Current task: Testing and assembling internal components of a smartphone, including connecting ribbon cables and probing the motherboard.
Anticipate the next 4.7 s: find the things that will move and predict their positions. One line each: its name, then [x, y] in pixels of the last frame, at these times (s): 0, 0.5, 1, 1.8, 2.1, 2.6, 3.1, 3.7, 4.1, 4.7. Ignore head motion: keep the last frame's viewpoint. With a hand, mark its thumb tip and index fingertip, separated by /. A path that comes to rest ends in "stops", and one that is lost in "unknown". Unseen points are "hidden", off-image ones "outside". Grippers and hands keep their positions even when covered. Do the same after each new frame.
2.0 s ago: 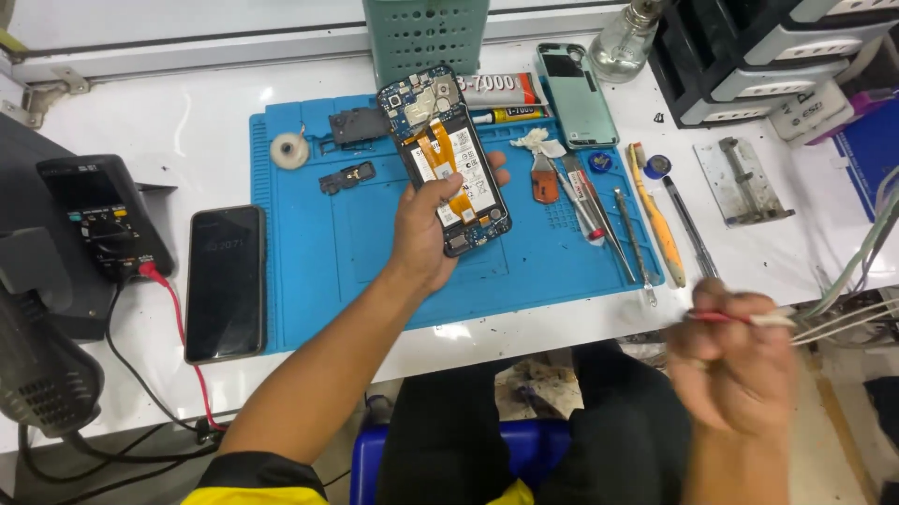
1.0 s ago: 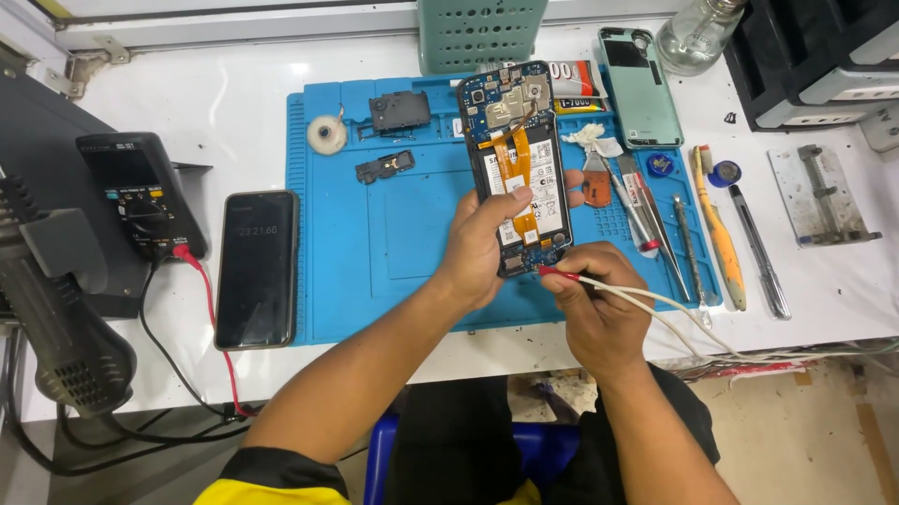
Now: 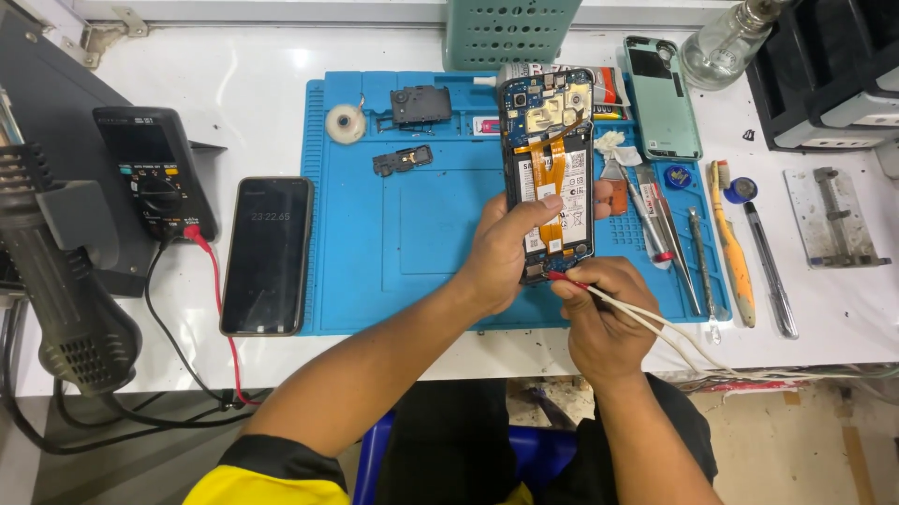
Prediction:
opened smartphone with exposed battery and board: [548, 173] [546, 173] [547, 176] [560, 186] [556, 185] [559, 186] stops
left hand: [585, 181]/[584, 181] [577, 183]/[582, 192] [574, 188]/[590, 190] [570, 197]/[599, 194] stops
right hand: [560, 276]/[571, 274] [555, 282]/[575, 268] [593, 278]/[588, 267] [587, 271]/[603, 275] [607, 266]/[605, 254] [601, 269]/[621, 257] [596, 268]/[605, 267] [587, 267]/[591, 262] stops

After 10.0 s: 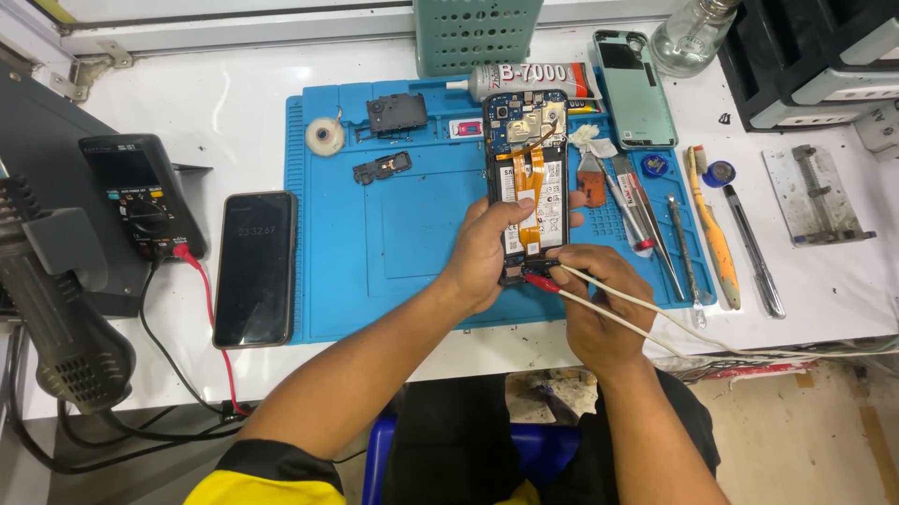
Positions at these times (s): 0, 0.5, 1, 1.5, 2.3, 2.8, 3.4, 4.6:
white test leads with red and black clips: [565, 285] [565, 285] [564, 285] [565, 285] [564, 285] [564, 285] [564, 285] [586, 293]

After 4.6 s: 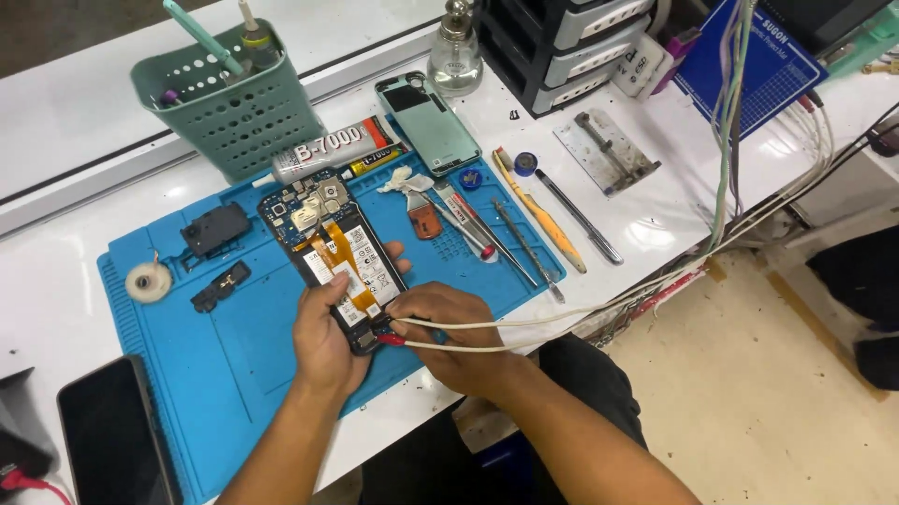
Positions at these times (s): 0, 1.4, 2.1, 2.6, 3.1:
opened smartphone with exposed battery and board: [339, 260] [317, 263] [322, 260] [319, 267] [363, 285]
white test leads with red and black clips: [419, 338] [402, 347] [438, 329] hidden hidden
left hand: [344, 281]/[372, 243] [324, 276]/[354, 247] [326, 271]/[357, 240] [322, 279]/[358, 258] [372, 292]/[382, 275]
right hand: [397, 313]/[391, 312] [381, 351]/[381, 333] [426, 330]/[441, 322] unknown

